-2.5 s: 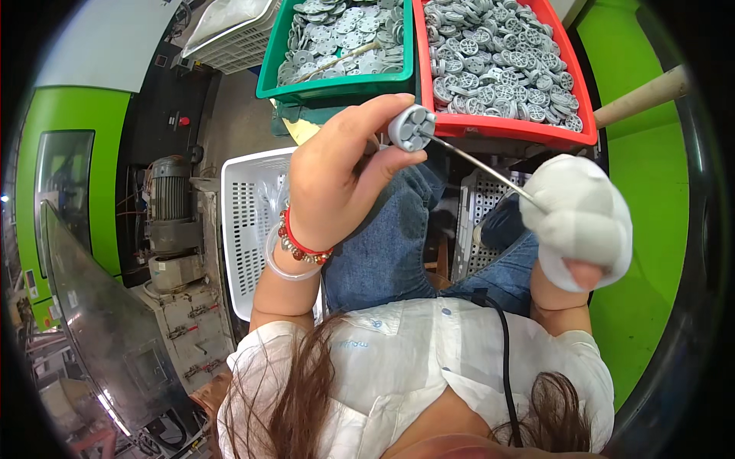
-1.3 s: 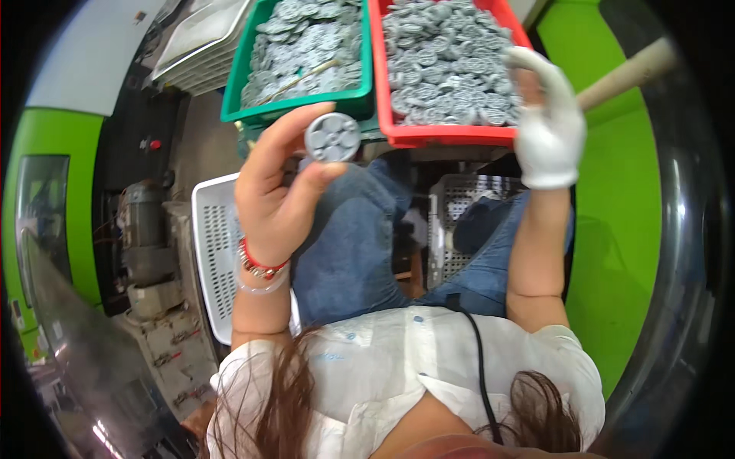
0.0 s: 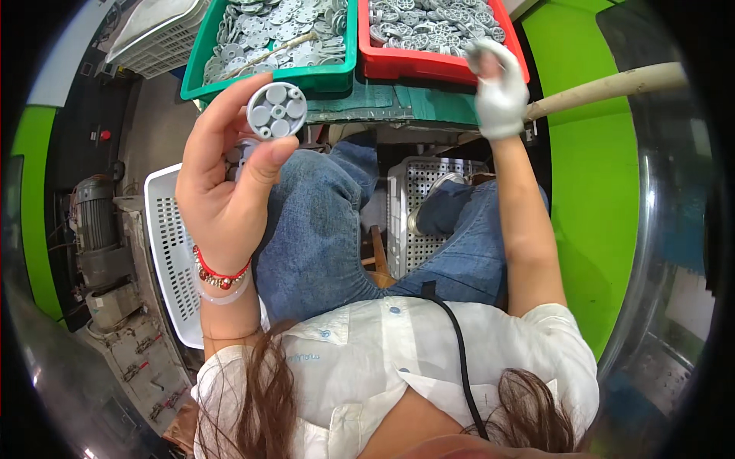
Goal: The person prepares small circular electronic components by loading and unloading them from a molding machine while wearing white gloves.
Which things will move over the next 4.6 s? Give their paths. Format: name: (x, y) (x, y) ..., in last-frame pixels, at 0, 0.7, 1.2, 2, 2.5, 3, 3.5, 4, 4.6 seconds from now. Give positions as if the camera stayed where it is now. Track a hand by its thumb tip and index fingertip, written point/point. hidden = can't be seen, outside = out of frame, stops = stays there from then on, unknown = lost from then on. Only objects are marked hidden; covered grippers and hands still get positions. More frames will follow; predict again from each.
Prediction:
gray molded disc: (277, 111) (348, 134) (351, 128) (381, 137) (380, 136) (386, 138) (381, 155) (389, 161) (390, 164)
bunch of gray molded discs: (245, 155) (291, 167) (294, 163) (302, 159) (309, 172) (310, 177) (317, 168) (343, 171) (339, 181)
left hand: (290, 145)/(258, 89) (350, 182)/(339, 97) (352, 168)/(340, 97) (367, 172)/(348, 108) (362, 157)/(367, 122) (359, 166)/(365, 124) (383, 192)/(372, 124) (390, 188)/(391, 128) (393, 199)/(397, 125)
right hand: (478, 56)/(471, 44) (462, 92)/(468, 84) (427, 113)/(425, 90) (396, 158)/(413, 125) (393, 164)/(391, 111) (397, 164)/(394, 110) (387, 177)/(399, 136) (387, 184)/(405, 153) (403, 171)/(417, 150)

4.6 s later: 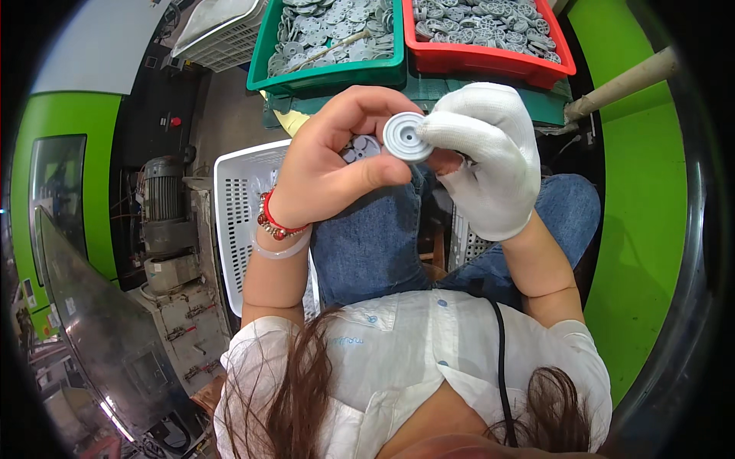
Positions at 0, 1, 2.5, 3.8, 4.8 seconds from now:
bunch of gray molded discs: (361, 149) (358, 146) hidden (262, 108) (292, 192)
left hand: (406, 166)/(415, 103) (398, 179)/(394, 107) (216, 124)/(224, 94) (262, 109)/(265, 88) (287, 183)/(288, 176)
right hand: (428, 148)/(426, 122) (409, 158)/(422, 121) (435, 120)/(443, 81) (489, 156)/(488, 154) unknown

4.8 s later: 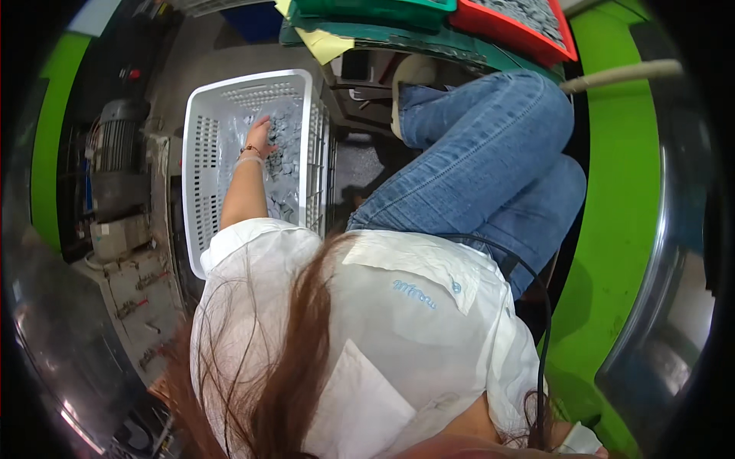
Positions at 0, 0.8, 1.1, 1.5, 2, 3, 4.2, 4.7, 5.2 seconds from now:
green sliding machine door: (655, 218) (650, 251) (656, 238) (677, 180) (668, 145) hidden hidden hidden hidden
handful of gray plastic wheels: hidden hidden hidden hidden (526, 15) outside (661, 241) (654, 260) (623, 253)
left hand: (271, 121)/(270, 116) outside (521, 14)/(519, 4) (529, 22)/outside (529, 24)/(535, 15) outside (673, 254)/(666, 250) (671, 252)/(663, 266) (634, 255)/(627, 259)
right hand: (632, 401)/(640, 396) (622, 451)/(611, 450) (668, 396)/(660, 393) unknown

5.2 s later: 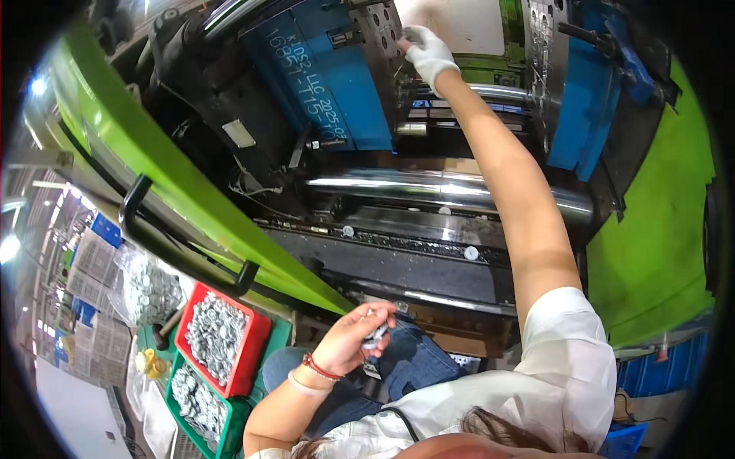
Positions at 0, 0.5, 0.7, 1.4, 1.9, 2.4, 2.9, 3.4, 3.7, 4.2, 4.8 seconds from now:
handful of gray plastic wheels: (374, 337) (370, 307) (375, 307) (375, 304) (375, 305) (373, 307) (388, 259) (363, 250) (357, 244) (346, 246) hidden
gray spoked plastic wheel: (403, 40) (377, 23) (379, 22) (380, 19) (380, 19) (373, 18) hidden hidden hidden hidden hidden
gray spoked plastic wheel: hidden hidden hidden hidden hidden hidden hidden (362, 237) (357, 224) (354, 216) (358, 225)
left hand: (378, 311)/(390, 311) (377, 293)/(387, 290) (382, 293)/(391, 289) (382, 292)/(390, 289) (383, 293)/(391, 289) (383, 294)/(391, 290) (394, 240)/(400, 231) (376, 243)/(349, 207) (373, 236)/(343, 207) (358, 231)/(346, 225) (365, 239)/(356, 231)
right hand: (398, 43)/(401, 31) (376, 29)/(374, 19) (380, 27)/(379, 17) (379, 24)/(374, 20) (379, 22)/(378, 21) (378, 24)/(376, 17) (391, 32)/(386, 22) (363, 230)/(361, 223) (360, 230)/(360, 218) (353, 209)/(352, 212) (365, 234)/(356, 211)

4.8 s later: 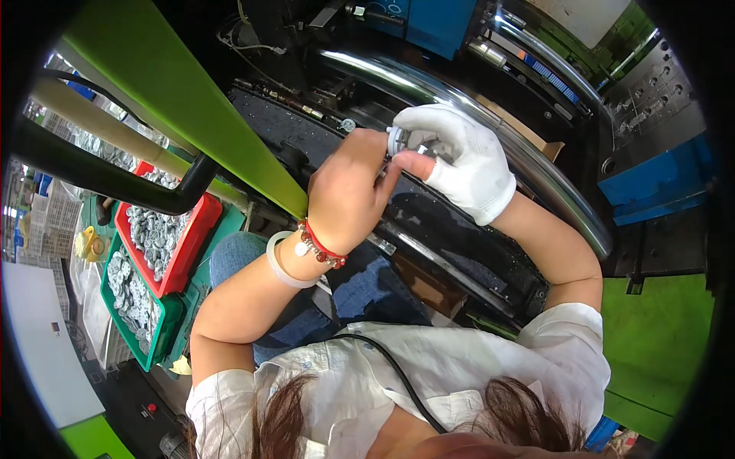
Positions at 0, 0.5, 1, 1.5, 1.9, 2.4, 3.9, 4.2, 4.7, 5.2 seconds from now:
handful of gray plastic wheels: hidden hidden hidden (358, 155) (367, 166) (381, 172) (385, 195) (384, 194) (388, 195) (393, 203)
gray spoked plastic wheel: (396, 141) (454, 58) outside outside outside hidden hidden hidden hidden hidden
left hand: (394, 161)/(389, 148) (395, 155)/(394, 136) (373, 141)/(371, 123) (374, 146)/(371, 127) (382, 156)/(382, 137) (408, 174)/(399, 159) (396, 167)/(407, 161) (397, 169)/(406, 158) (402, 171)/(409, 161) (406, 180)/(415, 169)
right hand: (404, 160)/(402, 121) (466, 67)/(456, 39) outside outside outside outside outside outside outside outside

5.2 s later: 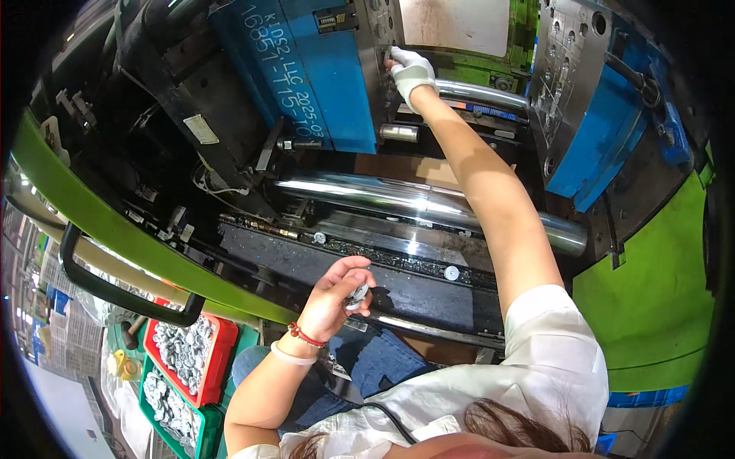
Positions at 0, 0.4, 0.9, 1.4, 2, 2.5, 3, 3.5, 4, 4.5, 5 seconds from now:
handful of gray plastic wheels: (357, 296) (361, 288) (357, 288) (358, 292) (341, 291) (336, 299) (335, 305) (340, 304) (347, 293) (350, 281) hidden
gray spoked plastic wheel: hidden hidden hidden hidden hidden (336, 281) (340, 269) (379, 135) (410, 47) (402, 46) (400, 42)
left hand: (361, 276)/(367, 263) (364, 280)/(368, 260) (362, 281)/(363, 259) (358, 281)/(359, 259) (322, 279)/(318, 249) (322, 278)/(337, 256) (330, 273)/(343, 287) (327, 275)/(347, 271) (350, 281)/(351, 260) (352, 273)/(354, 253) unknown
right hand: (395, 61)/(392, 47) (388, 79)/(387, 56) (397, 77)/(392, 57) (394, 99)/(386, 82) (345, 308)/(331, 281) (352, 290)/(346, 277) (344, 273)/(343, 244) (380, 146)/(385, 122) (407, 54)/(410, 45) (397, 53)/(400, 43) (398, 48)/(403, 38)

